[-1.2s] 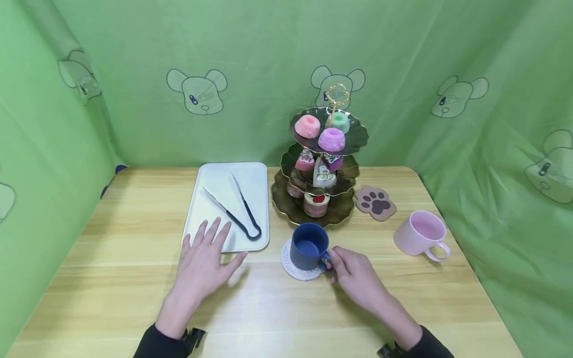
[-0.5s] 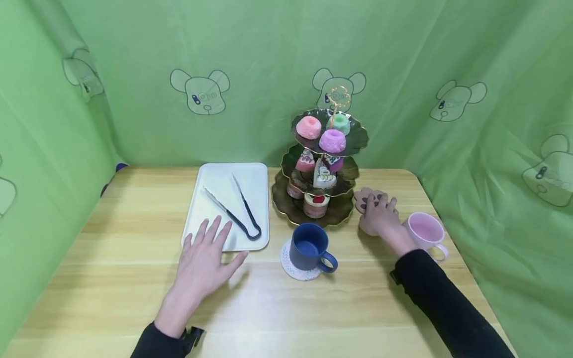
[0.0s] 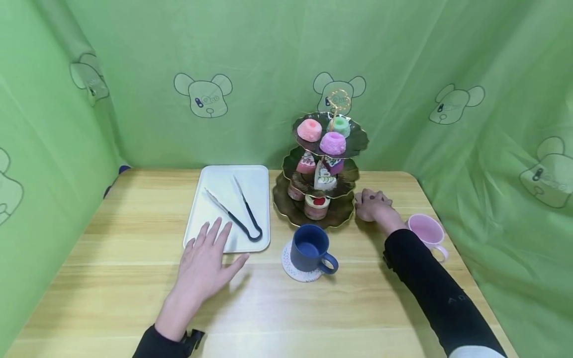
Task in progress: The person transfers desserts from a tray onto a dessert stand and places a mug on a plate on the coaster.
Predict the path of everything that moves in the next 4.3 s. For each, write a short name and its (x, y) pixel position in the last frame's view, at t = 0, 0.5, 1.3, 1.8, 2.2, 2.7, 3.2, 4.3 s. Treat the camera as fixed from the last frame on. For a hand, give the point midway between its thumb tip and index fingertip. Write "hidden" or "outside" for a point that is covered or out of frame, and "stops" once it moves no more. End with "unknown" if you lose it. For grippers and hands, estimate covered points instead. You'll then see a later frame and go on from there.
brown paw-shaped coaster: (372, 203) (368, 222) (362, 253) (364, 256) stops
pink mug: (426, 236) (426, 236) (426, 236) (426, 236) (426, 236) (418, 236) (418, 236) (379, 237)
right hand: (362, 198) (359, 216) (358, 251) (365, 242) (434, 227) (447, 242) (436, 251) (400, 256)

